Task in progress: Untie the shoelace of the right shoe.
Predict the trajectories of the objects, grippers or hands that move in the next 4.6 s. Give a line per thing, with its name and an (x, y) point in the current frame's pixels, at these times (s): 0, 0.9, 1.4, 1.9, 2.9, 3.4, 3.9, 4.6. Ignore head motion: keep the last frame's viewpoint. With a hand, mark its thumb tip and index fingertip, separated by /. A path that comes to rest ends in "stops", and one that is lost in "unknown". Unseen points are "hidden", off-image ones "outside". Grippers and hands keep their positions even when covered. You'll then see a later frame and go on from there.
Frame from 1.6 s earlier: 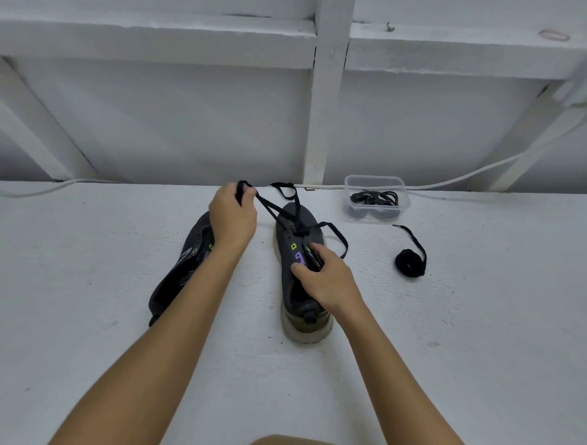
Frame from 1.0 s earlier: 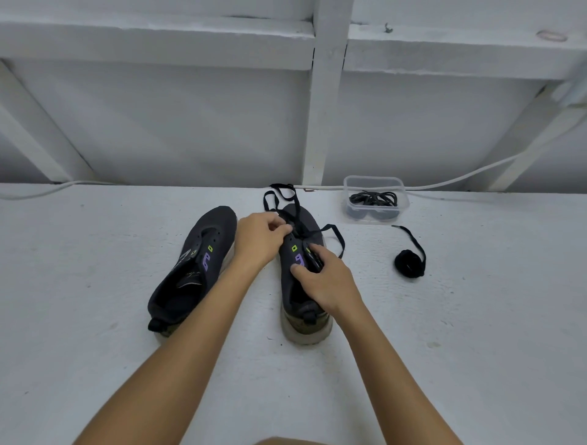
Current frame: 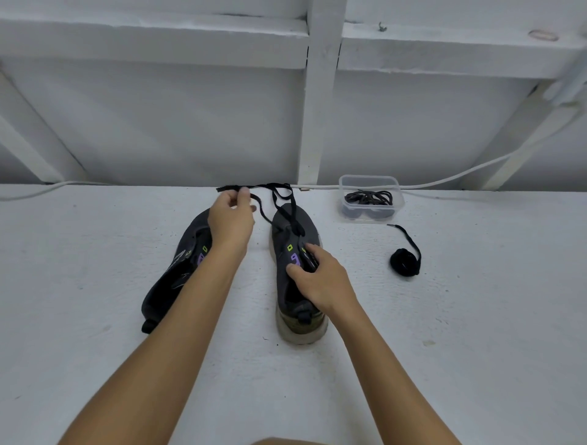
flat black shoelace: (268, 195) (278, 201) (279, 202) (279, 203) (277, 204) (278, 204) (279, 203) (286, 202)
left hand: (245, 187)/(249, 196) (284, 223)/(283, 227) (276, 230)/(282, 235) (272, 230)/(280, 229) (273, 227)/(273, 226) (273, 225)/(274, 226) (271, 223)/(274, 225) (284, 220)/(271, 206)
right hand: (294, 262)/(301, 249) (298, 237)/(297, 256) (291, 235)/(288, 231) (288, 231)/(283, 231) (285, 233)/(283, 235) (288, 234)/(285, 238) (287, 230)/(285, 235) (302, 230)/(301, 227)

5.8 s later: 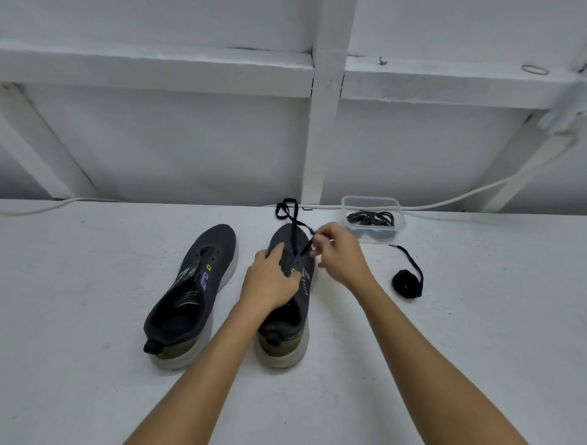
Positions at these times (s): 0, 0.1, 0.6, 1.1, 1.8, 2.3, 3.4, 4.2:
flat black shoelace: (295, 220) (312, 218) (302, 224) (305, 228) (298, 225) (307, 234) (316, 230) (301, 231)
left hand: (297, 268)/(280, 239) (297, 268)/(281, 241) (296, 270)/(282, 240) (296, 271)/(281, 240) (295, 271)/(281, 241) (295, 270)/(281, 240) (295, 272)/(282, 242) (293, 254)/(295, 252)
right hand: (319, 234)/(315, 238) (345, 221)/(340, 221) (316, 237)/(315, 239) (302, 254)/(304, 262) (304, 248)/(304, 251) (299, 252)/(304, 256) (331, 229)/(329, 233) (302, 246)/(304, 256)

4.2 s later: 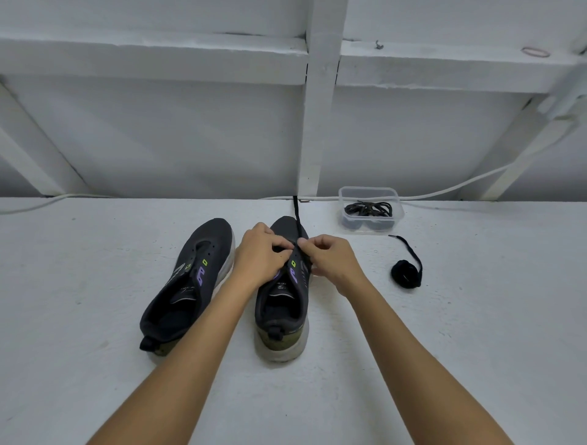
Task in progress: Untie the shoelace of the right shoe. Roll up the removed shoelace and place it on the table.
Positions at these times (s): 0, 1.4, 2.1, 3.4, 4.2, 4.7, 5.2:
dark gray sneaker: (283, 288) (286, 289) (286, 290) (275, 272) stops
flat black shoelace: (298, 223) (300, 226) (313, 219) (246, 161) (254, 72) (249, 51) (230, 61)
left hand: (291, 247)/(292, 245) (292, 245)/(297, 247) (295, 225)/(299, 202) (244, 103)/(234, 131) (253, 180)/(252, 207) (241, 168)/(246, 185) (232, 155)/(239, 183)
right hand: (299, 239)/(301, 249) (301, 252)/(301, 246) (316, 238)/(320, 236) (247, 165)/(221, 185) outside/(212, 71) outside/(213, 60) outside/(186, 65)

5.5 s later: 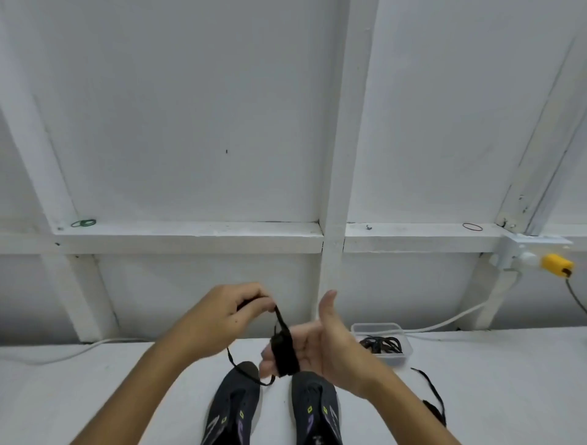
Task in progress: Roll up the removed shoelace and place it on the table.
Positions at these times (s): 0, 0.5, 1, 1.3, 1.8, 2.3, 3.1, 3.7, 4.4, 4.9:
flat black shoelace: (283, 351) (301, 364) (308, 360) (336, 301) (337, 320) (342, 360) (402, 426) (403, 421) (408, 415) (408, 416)
left hand: (272, 299)/(274, 312) (291, 304)/(288, 319) (307, 311)/(304, 325) (323, 348)/(327, 362) (318, 333)/(328, 351) (335, 362)/(341, 360) (389, 410)/(402, 406) (390, 404)/(393, 403) (399, 405)/(404, 399) (398, 402)/(402, 402)
right hand: (316, 295)/(263, 363) (334, 304)/(274, 373) (343, 301)/(282, 367) (382, 267)/(312, 297) (392, 277)/(314, 321) (366, 321)/(315, 355) (405, 427)/(400, 425) (402, 421)/(408, 420) (409, 414)/(411, 414) (411, 415)/(411, 413)

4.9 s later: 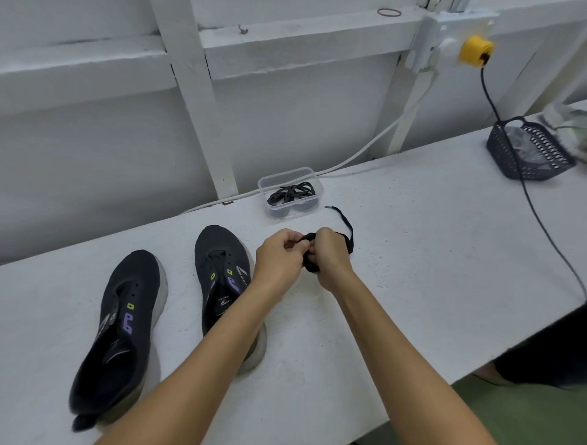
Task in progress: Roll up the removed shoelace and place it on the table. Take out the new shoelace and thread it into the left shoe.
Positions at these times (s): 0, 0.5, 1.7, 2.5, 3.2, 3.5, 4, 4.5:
dark gray sneaker: (119, 339) (119, 339) (119, 339) (123, 339) (165, 323) stops
flat black shoelace: (311, 252) (308, 254) (308, 254) (298, 248) stops
round dark gray shoelace: (285, 195) (285, 195) (285, 195) (285, 195) (285, 195) (272, 197) (276, 198) (219, 178)
round dark gray shoelace: (300, 191) (300, 191) (300, 191) (300, 191) (300, 191) (278, 196) (282, 198) (235, 179)
left hand: (304, 242)/(307, 241) (303, 244)/(305, 244) (295, 243)/(288, 243) (137, 285)/(127, 282) (116, 283)/(125, 284) (123, 292)/(131, 283) stops
right hand: (316, 249)/(314, 249) (314, 254)/(309, 255) (312, 242)/(318, 237) (219, 255)/(230, 241) (248, 204)/(255, 203) (274, 201)/(281, 199) (285, 193)/(294, 193) (224, 158)/(223, 154)

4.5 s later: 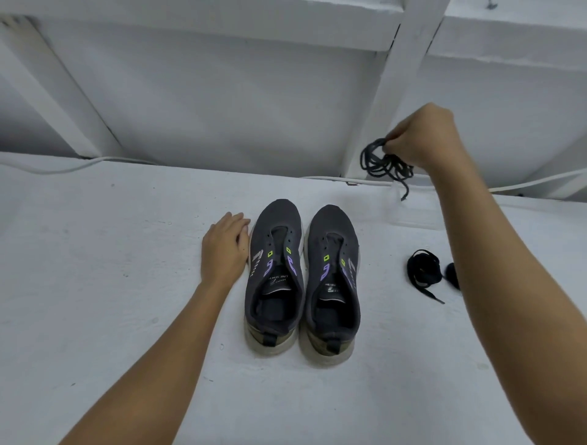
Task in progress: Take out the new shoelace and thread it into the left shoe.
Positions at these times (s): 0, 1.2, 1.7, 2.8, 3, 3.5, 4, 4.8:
round dark gray shoelace: (380, 161) (304, 198) (297, 191) (277, 183) (273, 163) (239, 106) (158, 187) (179, 191)
round dark gray shoelace: (393, 167) (316, 199) (330, 196) (320, 203) stops
left hand: (241, 231)/(247, 225) (304, 198)/(301, 195) (284, 190)/(281, 181) (270, 174)/(277, 169) (266, 155)/(271, 147) (231, 105)/(238, 98) (135, 189)/(115, 196) (216, 132)/(220, 170)
right hand: (391, 142)/(388, 136) (317, 188)/(319, 202) (328, 196)/(325, 201) (316, 177)/(311, 174) (298, 178)/(291, 161) (264, 139)/(263, 147) (243, 126)/(252, 140) (249, 149)/(246, 141)

